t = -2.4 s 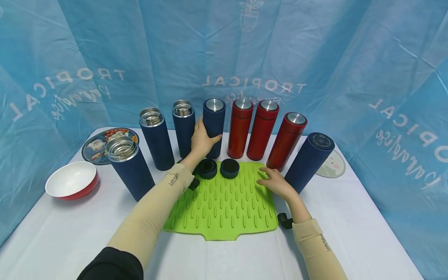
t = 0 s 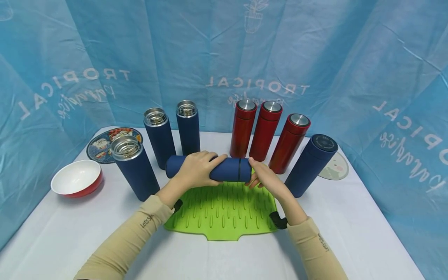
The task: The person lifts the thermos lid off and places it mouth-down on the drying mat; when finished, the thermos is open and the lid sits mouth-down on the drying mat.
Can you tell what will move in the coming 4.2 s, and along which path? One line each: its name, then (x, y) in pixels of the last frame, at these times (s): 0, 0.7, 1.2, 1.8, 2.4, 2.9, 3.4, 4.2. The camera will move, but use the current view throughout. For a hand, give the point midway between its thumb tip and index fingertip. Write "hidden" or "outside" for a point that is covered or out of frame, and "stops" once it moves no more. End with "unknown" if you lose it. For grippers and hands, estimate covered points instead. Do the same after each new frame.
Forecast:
right hand: (242, 161) (240, 166) (240, 168) (240, 170) (240, 174) (239, 176) (237, 176) (238, 163)

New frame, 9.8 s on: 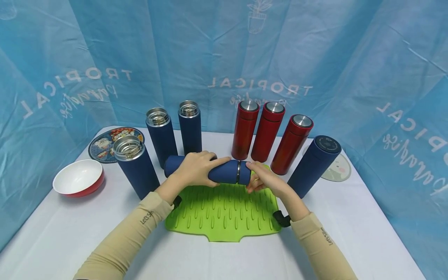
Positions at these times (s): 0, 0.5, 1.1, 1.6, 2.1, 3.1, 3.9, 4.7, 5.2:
navy blue thermos body: (201, 170) (201, 169) (202, 168) (216, 147) (218, 133) stops
navy blue lid with steel top: (245, 173) (246, 172) (253, 168) (257, 174) (259, 175) (258, 176) (257, 175) (260, 168) (256, 166)
left hand: (220, 171) (220, 171) (219, 169) (219, 143) (214, 122) (217, 120) (215, 119) (209, 140) (183, 181)
right hand: (242, 164) (242, 168) (249, 164) (252, 169) (253, 171) (252, 173) (252, 173) (251, 165) (247, 164)

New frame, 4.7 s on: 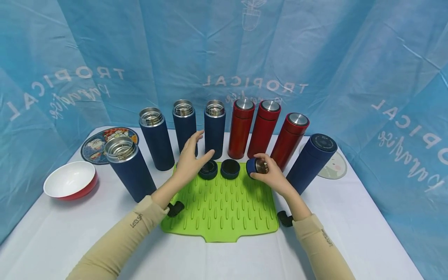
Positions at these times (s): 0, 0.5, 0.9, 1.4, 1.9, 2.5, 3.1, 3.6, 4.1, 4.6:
left hand: (204, 140) (179, 182) (167, 190) stops
right hand: (247, 165) (243, 164) (241, 167) (241, 165) (244, 148) (239, 133) (238, 132) stops

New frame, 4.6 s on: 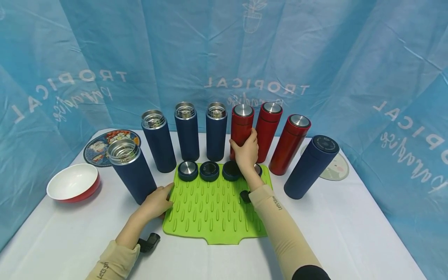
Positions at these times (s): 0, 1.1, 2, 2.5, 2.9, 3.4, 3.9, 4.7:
red thermos body: (240, 141) (244, 144) (255, 170) (249, 177) (246, 178) (244, 179) (243, 176) (249, 174)
red lid with steel top: (243, 114) (234, 105) (217, 158) (209, 169) (207, 170) (205, 170) (201, 175) (206, 170)
left hand: (169, 193) (169, 192) (178, 178) (208, 160) (206, 160) (204, 160) (196, 163) (203, 171)
right hand: (237, 133) (237, 130) (234, 166) (225, 174) (222, 175) (222, 175) (220, 176) (225, 172)

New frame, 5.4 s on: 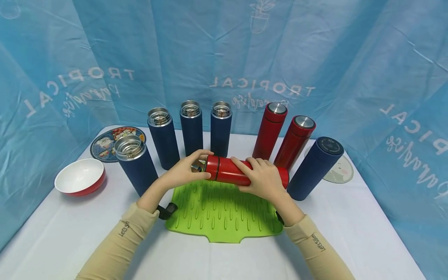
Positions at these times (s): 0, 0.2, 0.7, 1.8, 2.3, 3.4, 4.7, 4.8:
red thermos body: (253, 174) (253, 174) (253, 172) (253, 174) (252, 174) (252, 168) (258, 140) (257, 136)
red lid with steel top: (212, 168) (212, 168) (212, 167) (211, 168) (210, 168) (195, 166) (185, 190) (185, 190)
left hand: (208, 164) (207, 160) (209, 161) (208, 169) (206, 165) (194, 161) (183, 187) (184, 188)
right hand: (230, 171) (230, 171) (230, 170) (230, 171) (227, 172) (233, 167) (251, 131) (252, 129)

